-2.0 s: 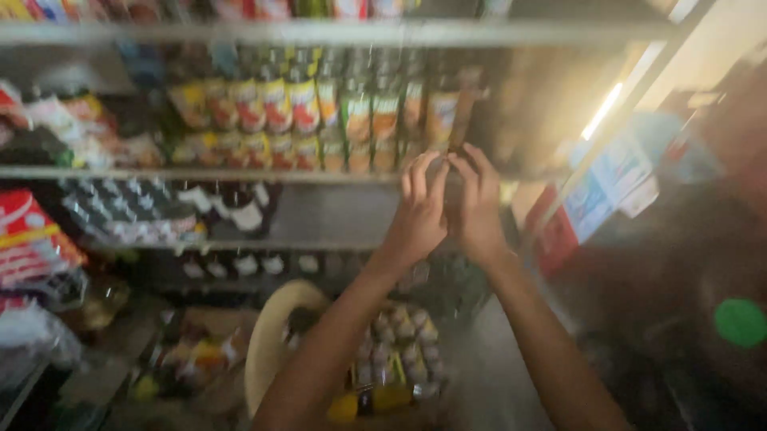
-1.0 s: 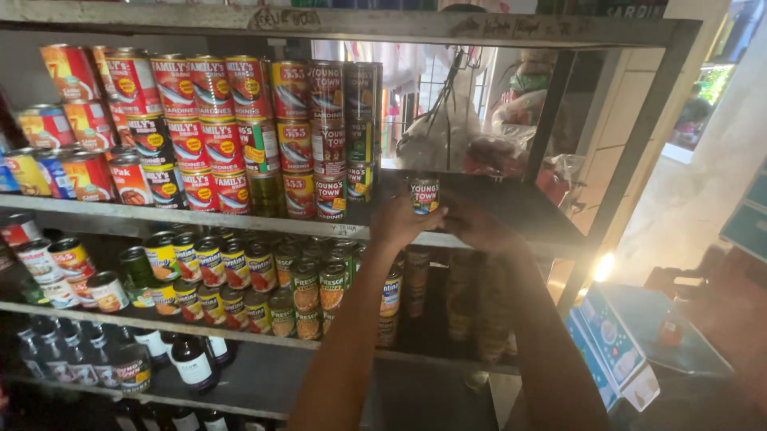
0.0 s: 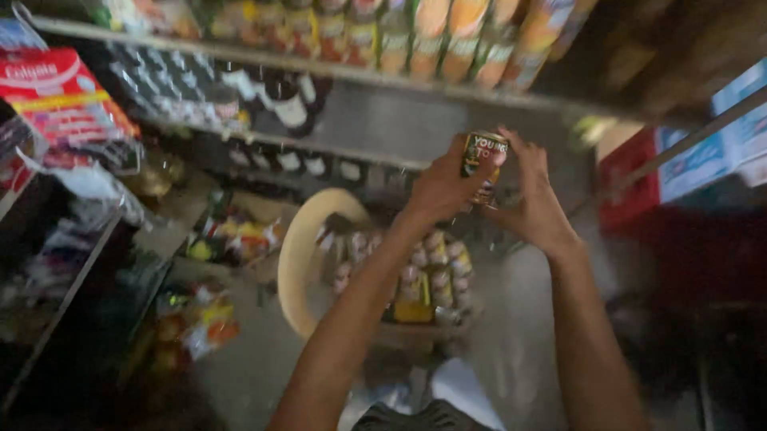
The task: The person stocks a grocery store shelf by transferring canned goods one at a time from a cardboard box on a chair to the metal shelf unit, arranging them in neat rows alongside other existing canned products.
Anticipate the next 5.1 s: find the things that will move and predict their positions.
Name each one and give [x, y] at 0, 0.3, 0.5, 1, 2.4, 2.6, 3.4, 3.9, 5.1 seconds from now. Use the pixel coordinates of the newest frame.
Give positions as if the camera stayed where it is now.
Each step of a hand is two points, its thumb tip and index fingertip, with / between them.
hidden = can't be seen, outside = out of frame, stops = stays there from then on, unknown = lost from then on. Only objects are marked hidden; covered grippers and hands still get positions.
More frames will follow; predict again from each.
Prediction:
dark Young's Town can with yellow patch: [483, 165] [432, 248] [434, 266] [422, 261] hidden hidden hidden hidden hidden
left hand: [496, 160]/[473, 147] [430, 249]/[426, 242] [422, 295]/[417, 269] [413, 303]/[424, 269] outside outside outside outside [378, 253]/[369, 234]
right hand: [476, 212]/[501, 129] [436, 276]/[438, 226] [437, 290]/[438, 245] [422, 286]/[426, 245] outside outside outside unknown

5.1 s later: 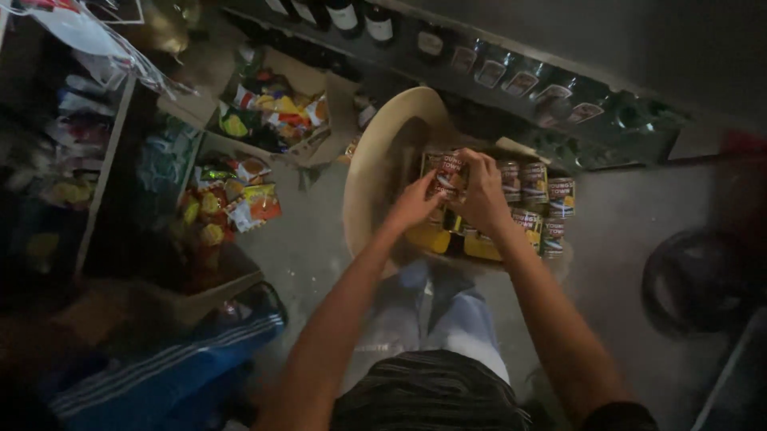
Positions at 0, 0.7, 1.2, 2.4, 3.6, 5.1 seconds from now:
red Young's Town sardine can: [448, 175] [447, 161] hidden hidden [428, 145] [428, 145]
left hand: [445, 193]/[435, 167] [431, 197]/[430, 160] [551, 109]/[566, 51] unknown
right hand: [443, 195]/[460, 153] [441, 190]/[453, 148] [570, 98]/[607, 37] unknown

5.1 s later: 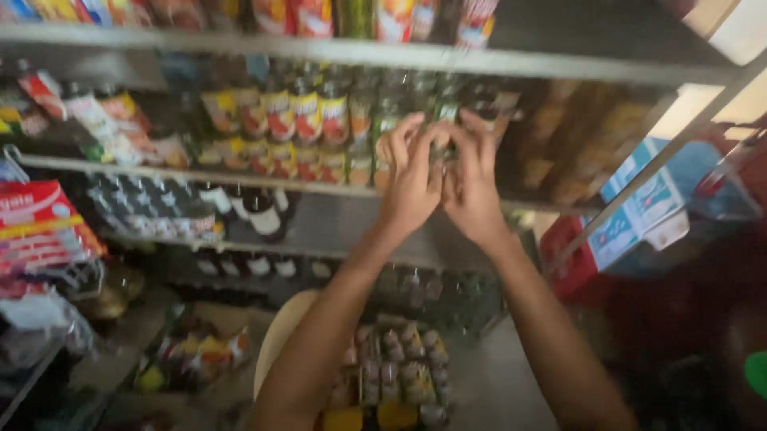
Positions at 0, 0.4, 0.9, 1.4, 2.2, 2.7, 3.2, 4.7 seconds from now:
red Young's Town sardine can: [476, 22] [466, 16] [458, 22] [438, 153] [342, 333] stops
left hand: [434, 159]/[436, 125] [477, 46]/outside [476, 43]/[436, 17] [451, 168]/[421, 149] [389, 388]/[376, 349] [382, 392]/[378, 350] [395, 343]/[382, 311] [455, 50]/[432, 2]
right hand: [444, 166]/[441, 127] [486, 46]/[492, 33] [474, 71]/[488, 31] [452, 189]/[489, 81] [397, 352]/[394, 309] [393, 351]/[386, 315] [398, 326]/[387, 294] [435, 7]/outside

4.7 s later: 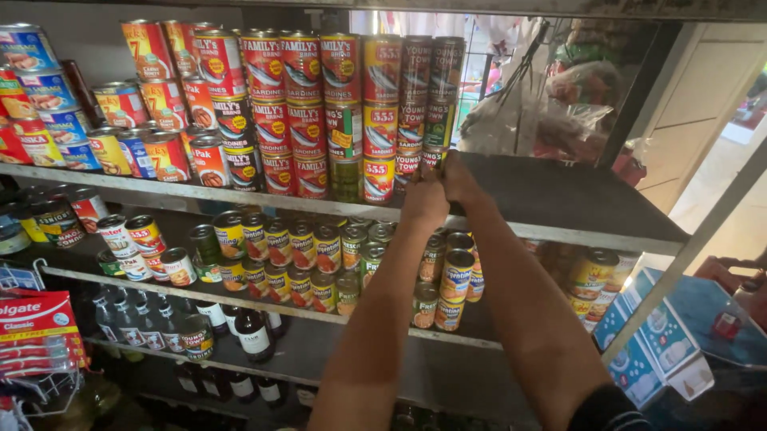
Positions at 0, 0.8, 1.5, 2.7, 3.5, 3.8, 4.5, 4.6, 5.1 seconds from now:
green Young's Town sardine can: [446, 67] [469, 75] [471, 67] [390, 296] [358, 427] stops
green Young's Town sardine can: [439, 122] [460, 131] [462, 128] hidden hidden hidden hidden hidden [484, 120]
dark Young's Town can with yellow patch: [433, 164] [453, 181] [457, 180] [474, 172] stops
left hand: [439, 194]/[421, 163] [437, 188]/[421, 171] [431, 170]/[423, 144] [416, 313]/[390, 276] outside outside [435, 362]/[434, 334] [449, 311]/[448, 281] [496, 147]/[458, 112]
right hand: [423, 166]/[431, 153] [447, 193]/[459, 166] [444, 202]/[455, 154] [399, 352]/[427, 272] outside/[414, 422] outside [423, 354]/[430, 319] [452, 300]/[458, 270] [464, 198]/[484, 162]

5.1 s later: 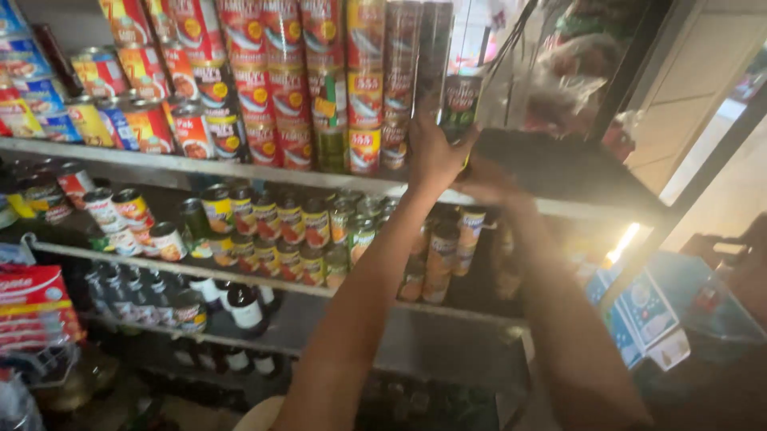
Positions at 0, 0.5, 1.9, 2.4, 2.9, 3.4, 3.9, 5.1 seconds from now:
green Young's Town sardine can: [460, 102] [456, 88] outside outside hidden hidden hidden hidden
dark Young's Town can with yellow patch: [451, 158] [451, 158] [451, 158] [451, 158] [451, 158] [451, 158] [436, 136] outside
left hand: [475, 130]/[435, 93] [483, 107]/[452, 88] outside outside outside/[361, 411] [429, 189]/[424, 152] [452, 152]/[415, 115] outside
right hand: [444, 185]/[466, 145] [436, 191]/[489, 118] outside outside outside/[362, 408] [473, 195]/[464, 165] [471, 168]/[471, 153] outside/[360, 430]

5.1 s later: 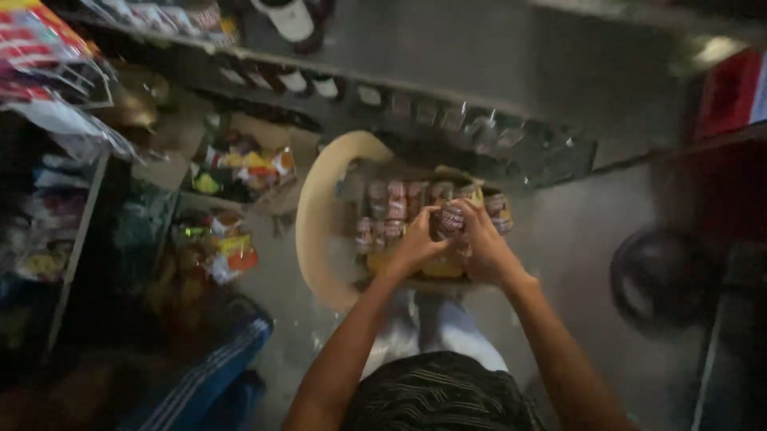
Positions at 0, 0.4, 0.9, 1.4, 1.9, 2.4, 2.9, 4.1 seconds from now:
green Young's Town sardine can: hidden [385, 232] [385, 232] [364, 232] [374, 236] [382, 239] [392, 235] [392, 235]
dark Young's Town can with yellow patch: [452, 220] [485, 215] [476, 206] [420, 227] [395, 232] [428, 235] [437, 238] [437, 238]
left hand: [455, 239]/[442, 208] [434, 262]/[435, 237] [455, 253]/[466, 219] [384, 241]/[383, 218] [379, 257]/[369, 220] [391, 255]/[362, 223] [400, 271]/[398, 268] [420, 291]/[416, 277]
right hand: [457, 249]/[455, 203] [478, 241]/[488, 192] [475, 232]/[476, 185] [423, 248]/[423, 199] [390, 258]/[390, 210] [420, 260]/[424, 218] [407, 294]/[409, 266] [417, 284]/[416, 272]

